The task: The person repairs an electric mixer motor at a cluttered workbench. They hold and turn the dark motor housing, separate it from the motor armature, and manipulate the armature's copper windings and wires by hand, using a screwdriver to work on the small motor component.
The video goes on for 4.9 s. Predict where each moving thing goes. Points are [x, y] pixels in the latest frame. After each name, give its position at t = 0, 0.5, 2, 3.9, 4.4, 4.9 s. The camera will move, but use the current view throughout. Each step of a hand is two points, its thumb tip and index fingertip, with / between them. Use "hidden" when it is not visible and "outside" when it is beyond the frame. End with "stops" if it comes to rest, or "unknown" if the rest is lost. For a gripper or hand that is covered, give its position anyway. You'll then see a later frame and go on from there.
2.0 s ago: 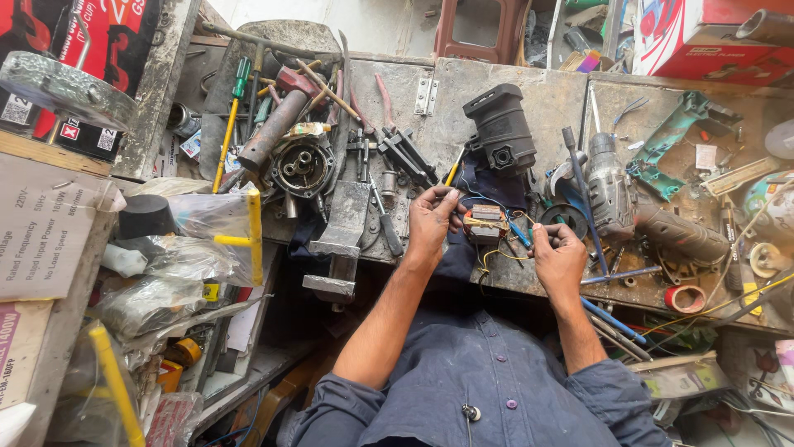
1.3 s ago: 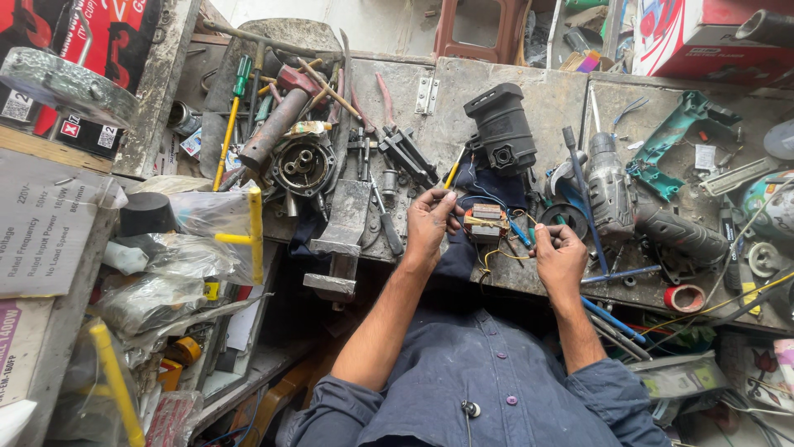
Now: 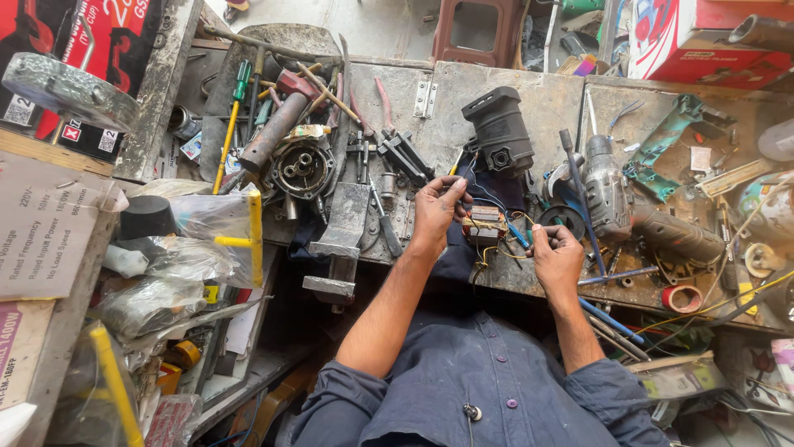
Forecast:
yellow test lead wires: [521, 241] [517, 236] [514, 270] [566, 282] [597, 287] [714, 302]
left hand: [463, 182]/[466, 183] [464, 185]/[467, 186] [468, 249]/[466, 259] [509, 259]/[512, 259] [547, 259]/[550, 257] [509, 276]/[506, 270]
right hand: [535, 223]/[534, 232] [535, 222]/[535, 232] [533, 228]/[532, 238] outside [546, 302]/[547, 282] [675, 304]/[662, 310]

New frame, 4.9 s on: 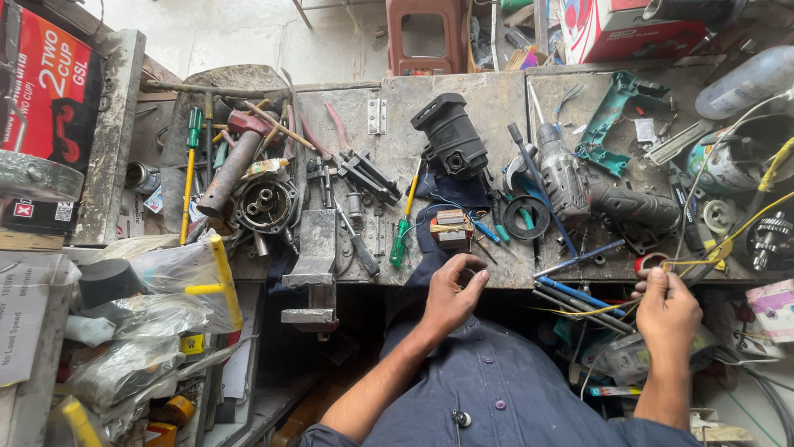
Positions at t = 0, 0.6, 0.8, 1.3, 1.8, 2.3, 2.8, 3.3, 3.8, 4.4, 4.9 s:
yellow test lead wires: [689, 262] [671, 278] [670, 278] [676, 275] [687, 282] [619, 301] stops
silver marker pen: [682, 202] [682, 202] [682, 202] [682, 202] [682, 202] [682, 202] [689, 206] [700, 204] [736, 255] [521, 269] [534, 271]
left hand: [487, 273]/[485, 267] [463, 272]/[457, 264] [457, 262]/[448, 247] [462, 252]/[455, 203] [454, 246]/[451, 204] [458, 250]/[454, 202] [469, 248]/[455, 201] [476, 252]/[448, 226] [470, 253]/[449, 212] [485, 280]/[475, 261] [493, 289]/[484, 295]
right hand: [653, 271]/[642, 278] [629, 277]/[648, 284] [629, 281]/[648, 288] [638, 281]/[657, 292] [635, 269]/[649, 275] [701, 227]/[710, 221] [685, 212]/[699, 211] [687, 213]/[712, 213] [707, 261]/[725, 268] [509, 263]/[500, 263] [520, 268]/[509, 275]

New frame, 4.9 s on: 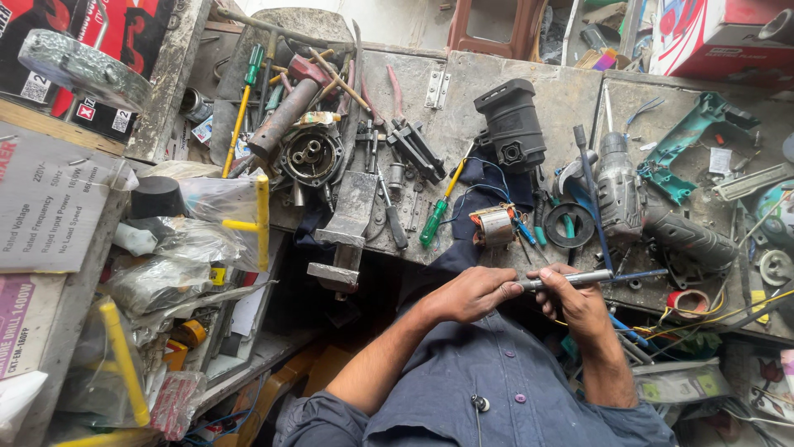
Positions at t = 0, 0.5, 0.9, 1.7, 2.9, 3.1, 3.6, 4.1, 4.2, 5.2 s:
silver marker pen: [564, 281] [553, 250] [518, 250] [520, 255] [522, 258] [524, 257] [542, 264] [529, 264] stops
left hand: [517, 289]/[505, 293] [457, 219]/[466, 219] [480, 222]/[477, 217] [480, 225]/[476, 223] [476, 228]/[479, 225] [478, 237]/[477, 223] [503, 257]/[474, 220] stops
right hand: [546, 275]/[532, 279] [531, 236]/[540, 215] [496, 247]/[509, 225] [498, 252]/[509, 234] [500, 258]/[511, 240] [502, 254]/[512, 236] [520, 250]/[524, 236] [507, 253]/[512, 241] stops

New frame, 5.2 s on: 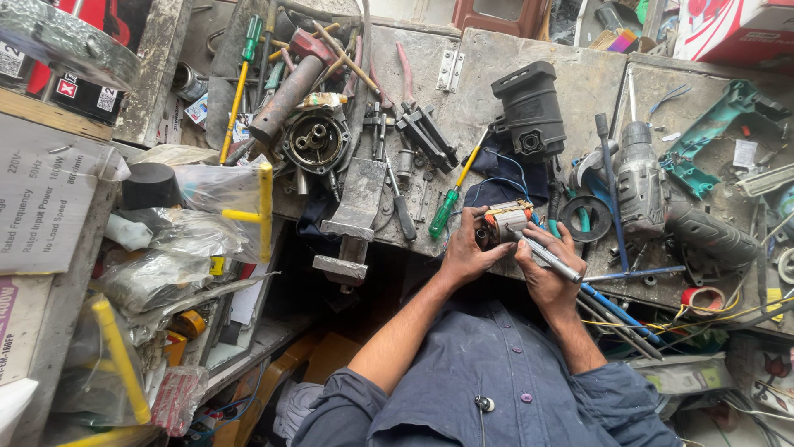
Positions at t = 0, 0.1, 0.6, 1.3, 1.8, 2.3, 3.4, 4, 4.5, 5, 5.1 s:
silver marker pen: [548, 257] [546, 257] [546, 253] [552, 254] [555, 252] [568, 254] [553, 257] [543, 248] [553, 254] [652, 269] [669, 271]
left hand: [511, 246]/[484, 211] [511, 246]/[484, 210] [510, 246]/[483, 210] [510, 247]/[482, 210] [510, 246]/[481, 209] [498, 246]/[475, 210] [504, 266]/[508, 250] [521, 263]/[517, 248] [530, 259]/[518, 253] [504, 235]/[485, 191] [502, 239]/[480, 185]
right hand: [520, 243]/[525, 232] [519, 242]/[526, 231] [520, 239]/[527, 228] [526, 238]/[532, 227] [528, 236]/[533, 229] [572, 240]/[551, 229] [551, 235]/[525, 248] [548, 228]/[525, 246] [548, 233]/[530, 250] [671, 248]/[640, 253] [684, 265]/[659, 265]

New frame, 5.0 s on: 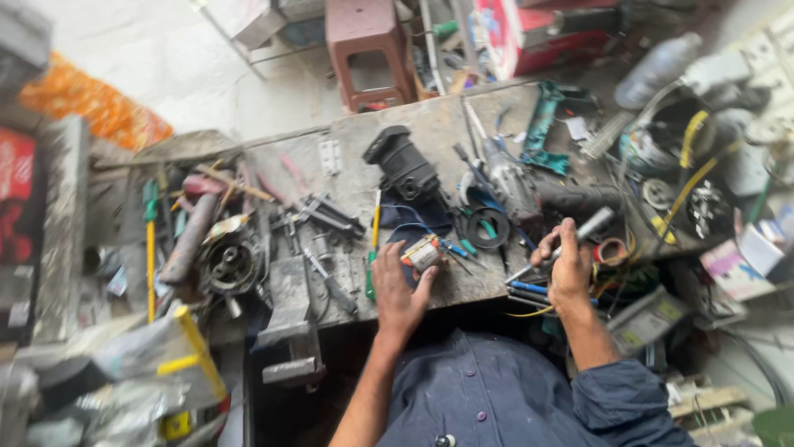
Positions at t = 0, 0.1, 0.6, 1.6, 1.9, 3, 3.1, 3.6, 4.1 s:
motor stator with copper windings: [422, 255] [422, 255] [427, 259] [433, 267] [465, 279] [588, 119] stops
silver marker pen: [568, 243] [585, 238] [636, 206] hidden hidden hidden hidden hidden hidden
left hand: [435, 270]/[402, 240] [437, 274]/[396, 237] [441, 277]/[412, 241] [454, 287]/[424, 250] [473, 298]/[452, 255] [415, 295]/[397, 272] [417, 295]/[400, 273] stops
right hand: [571, 220]/[554, 235] [592, 228]/[575, 236] [635, 220]/[641, 212] [496, 259]/[498, 244] [467, 295]/[463, 262] [561, 131]/[608, 108] [560, 133]/[607, 112] [557, 132]/[605, 107] [558, 129]/[616, 90]

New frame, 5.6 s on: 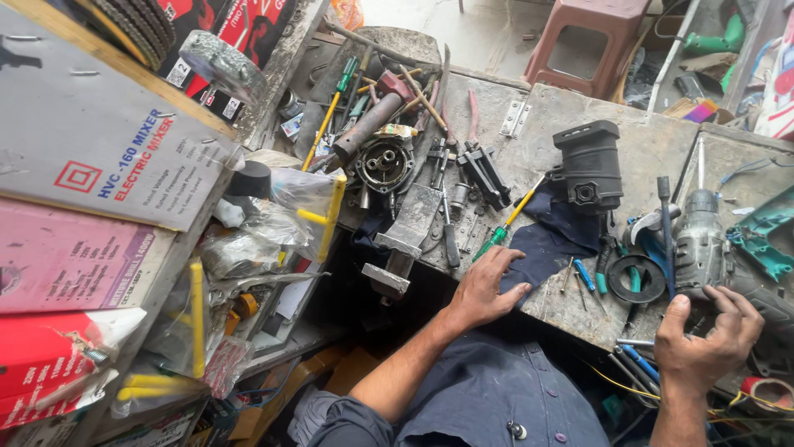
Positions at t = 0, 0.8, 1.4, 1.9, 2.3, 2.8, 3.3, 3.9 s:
black motor housing: [588, 165] [588, 165] [588, 165] [588, 165] [588, 165] [590, 164] [589, 164] [607, 159]
left hand: [527, 288]/[522, 255] [545, 287]/[539, 255] [548, 272]/[543, 242] [540, 272]/[541, 254] stops
right hand: [685, 313]/[701, 304] [667, 296]/[684, 291] [668, 296]/[680, 291] [646, 290]/[662, 281] [560, 223]/[568, 206] [572, 204]/[604, 182] [574, 206]/[599, 182] [599, 194]/[632, 176]

